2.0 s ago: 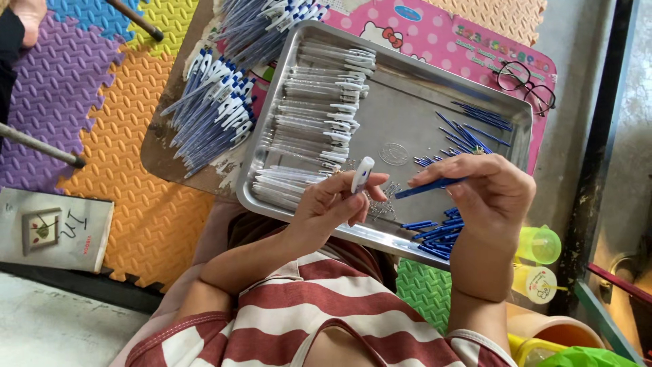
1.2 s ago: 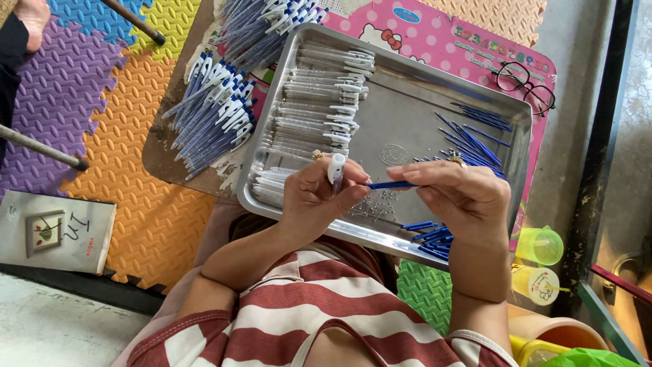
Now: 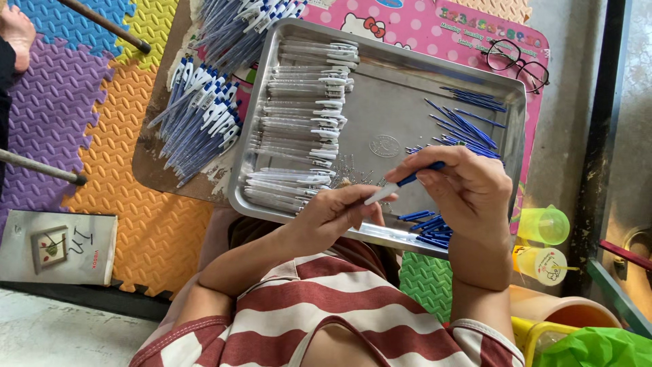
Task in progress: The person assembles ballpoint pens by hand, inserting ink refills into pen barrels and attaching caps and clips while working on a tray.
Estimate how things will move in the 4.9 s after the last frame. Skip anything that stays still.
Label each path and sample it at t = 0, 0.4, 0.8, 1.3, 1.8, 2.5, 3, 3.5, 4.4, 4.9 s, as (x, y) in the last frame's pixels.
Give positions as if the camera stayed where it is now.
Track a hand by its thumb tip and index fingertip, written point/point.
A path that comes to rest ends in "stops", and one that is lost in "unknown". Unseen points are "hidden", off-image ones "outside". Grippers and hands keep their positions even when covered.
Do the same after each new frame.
clear pen barrel with white clip: (375, 198) (377, 199) (376, 198) (388, 199) (380, 197) (373, 187) (379, 186) (380, 193) (378, 194) (373, 192)
blue pen plunger tube: (420, 173) (412, 174) (408, 176) (428, 171) (410, 166) (398, 158) (402, 165) (407, 178) (405, 177) (400, 174)
left hand: (370, 207)/(393, 194) (373, 214)/(395, 208) (376, 209)/(397, 179) (380, 221)/(404, 194) (374, 221)/(398, 209) (370, 206)/(389, 192) (371, 201)/(386, 183) (377, 203)/(384, 199) (369, 201)/(375, 208) (374, 199)/(376, 217)
right hand: (422, 169)/(410, 160) (410, 171)/(396, 163) (410, 167)/(392, 175) (419, 175)/(403, 178) (411, 188)/(387, 144) (383, 198)/(365, 143) (352, 194)/(334, 166) (404, 155)/(343, 185) (426, 160)/(338, 188) (419, 165)/(325, 186)

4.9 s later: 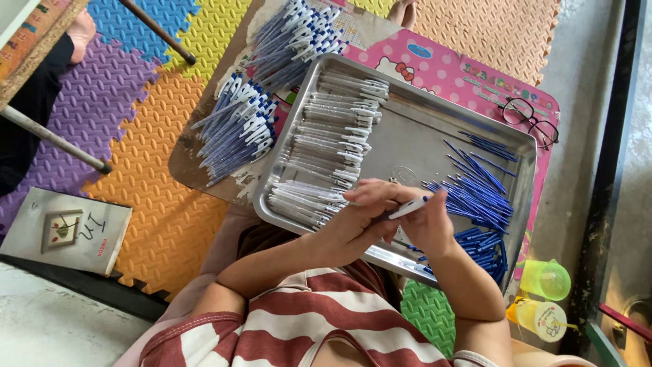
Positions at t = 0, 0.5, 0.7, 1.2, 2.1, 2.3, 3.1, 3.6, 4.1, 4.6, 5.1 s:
clear pen barrel with white clip: (399, 212) (383, 209) (311, 90) (292, 18) hidden hidden hidden hidden hidden hidden hidden
blue pen plunger tube: (427, 199) (413, 197) hidden hidden hidden hidden hidden hidden hidden hidden hidden
blue ink refill: hidden hidden hidden hidden hidden hidden hidden (492, 185) (508, 171) (468, 209) (467, 208)
left hand: (399, 219)/(397, 237) (373, 221)/(383, 207) (318, 106)/(326, 98) (295, 22)/(291, 2) (316, 34)/(320, 15) (376, 141)/(381, 140) (387, 214)/(388, 207) (386, 215)/(388, 207) (407, 196)/(409, 196) (412, 199)/(415, 191) (410, 198)/(414, 192)
right hand: (448, 191)/(356, 201) (356, 230)/(352, 174) (400, 212)/(396, 172) (467, 216)/(468, 192) (521, 189)/(514, 176) (484, 175)/(483, 169) (475, 180)/(477, 175) (489, 176)/(485, 167) (480, 172)/(469, 164) (446, 208)/(449, 205) (446, 207)/(449, 204)

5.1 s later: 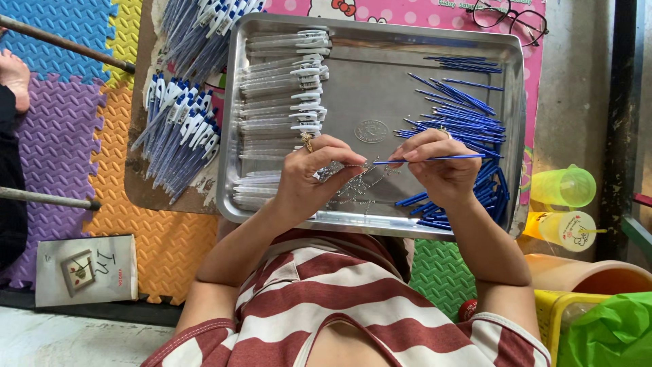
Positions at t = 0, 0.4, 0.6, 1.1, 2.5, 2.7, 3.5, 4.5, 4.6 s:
blue ink refill: (429, 159) (424, 159) (411, 164) (430, 125) (407, 149) (393, 146) (343, 186) hidden hidden
small metal spring: (365, 165) (365, 163) (372, 163) (392, 133) hidden hidden hidden hidden hidden
clear pen barrel with white clip: hidden hidden hidden (285, 126) (325, 164) (331, 187) (344, 181) (314, 176) (316, 179)
blue pen plunger tube: hidden hidden hidden hidden hidden hidden hidden (419, 167) (405, 172)
left hand: (361, 167)/(361, 161) (360, 166)/(361, 160) (366, 165)/(367, 161) (306, 126)/(309, 112) (324, 164)/(342, 154) (339, 184)/(351, 165) (350, 179)/(353, 155) (315, 175)/(313, 150) (317, 179)/(315, 153)
right hand: (406, 164)/(407, 161) (403, 165)/(404, 161) (386, 169)/(386, 166) (422, 129)/(419, 123) (386, 155)/(387, 149) (388, 151)/(385, 135) (372, 176)/(349, 127) (421, 179)/(422, 163) (415, 172)/(415, 167)

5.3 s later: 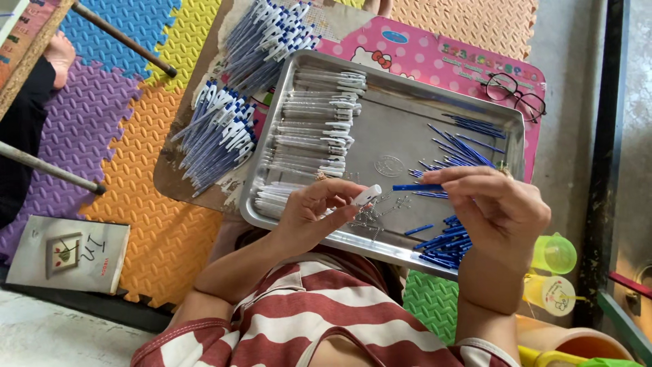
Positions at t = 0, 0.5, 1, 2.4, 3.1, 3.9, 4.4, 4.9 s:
clear pen barrel with white clip: (359, 201) (366, 209) (370, 209) (392, 200) (390, 195) (390, 197) (384, 194) (391, 196)
blue pen plunger tube: (419, 188) (410, 192) (400, 188) (432, 179) (426, 170) (419, 176) (410, 170) (417, 176)
left hand: (355, 209)/(362, 192) (361, 216)/(372, 200) (365, 220)/(375, 198) (376, 223)/(391, 192) (377, 221)/(392, 191) (379, 224)/(390, 198) (379, 219)/(386, 196) (386, 215)/(390, 204)
right hand: (455, 189)/(450, 191) (435, 183)/(426, 190) (412, 179)/(397, 177) (440, 178)/(428, 165) (431, 170)/(428, 163) (427, 172)/(413, 166) (410, 190)/(403, 164) (361, 193)/(347, 174)

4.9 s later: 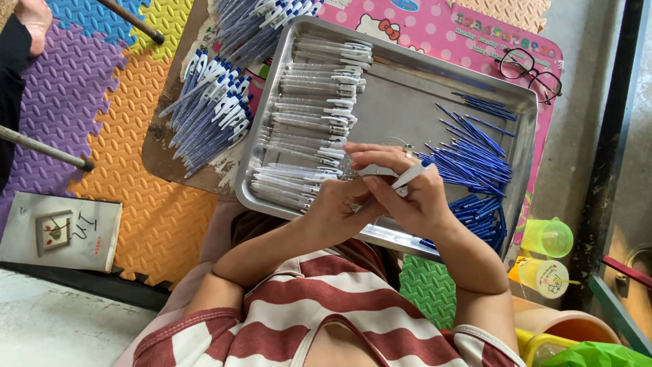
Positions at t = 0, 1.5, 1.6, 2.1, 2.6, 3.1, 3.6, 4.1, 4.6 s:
clear pen barrel with white clip: (397, 182) (392, 179) (392, 181) (390, 184) (382, 182) (391, 184) (389, 178) (372, 188) (383, 194)
blue pen plunger tube: (427, 162) (421, 160) (425, 164) (420, 171) (406, 166) (419, 171) (419, 160) (400, 181) (412, 188)
left hand: (390, 202)/(395, 191) (377, 192)/(383, 181) (381, 191)/(390, 180) (377, 192)/(388, 182) (383, 184)/(393, 170) (383, 188)/(391, 183) (373, 191)/(379, 186) (366, 191)/(372, 178) (370, 196)/(383, 197)
right hand: (366, 179)/(351, 159) (375, 187)/(349, 146) (451, 164)/(357, 158) (431, 155)/(365, 173) (416, 153)/(366, 129) (425, 162)/(362, 144) (367, 180)/(367, 135) (405, 182)/(346, 185) (417, 187)/(350, 194)

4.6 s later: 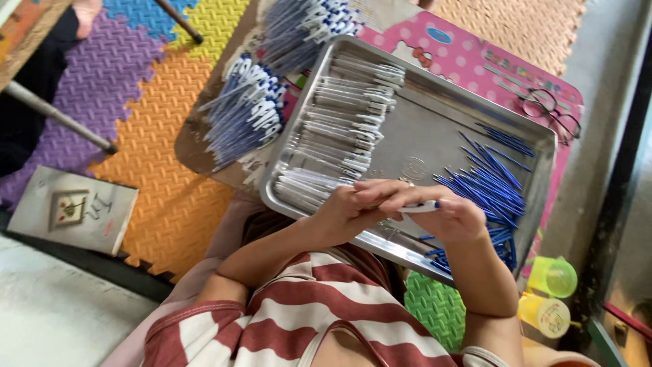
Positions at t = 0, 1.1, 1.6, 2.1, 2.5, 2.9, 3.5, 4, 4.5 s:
assembled blue and white pen: (229, 95) (229, 95) (223, 90) (226, 85) (269, 39) (303, 29) hidden hidden hidden
stainless steel tray: (410, 163) (410, 163) (410, 163) (410, 163) (410, 163) (419, 167) (434, 181) stops
left hand: (394, 209)/(406, 211) (236, 123)/(231, 99) (235, 96)/(233, 78) (235, 88)/(232, 68) (269, 48)/(273, 33) (302, 39)/(306, 25) (324, 66)/(334, 56) (321, 63)/(332, 55) (348, 71)/(350, 70)
right hand: (446, 204)/(381, 203) (444, 251)/(504, 233) (437, 218)/(502, 211) (433, 209)/(493, 199) (509, 196)/(574, 176) (531, 217)/(544, 219) (549, 239)/(564, 228) stops

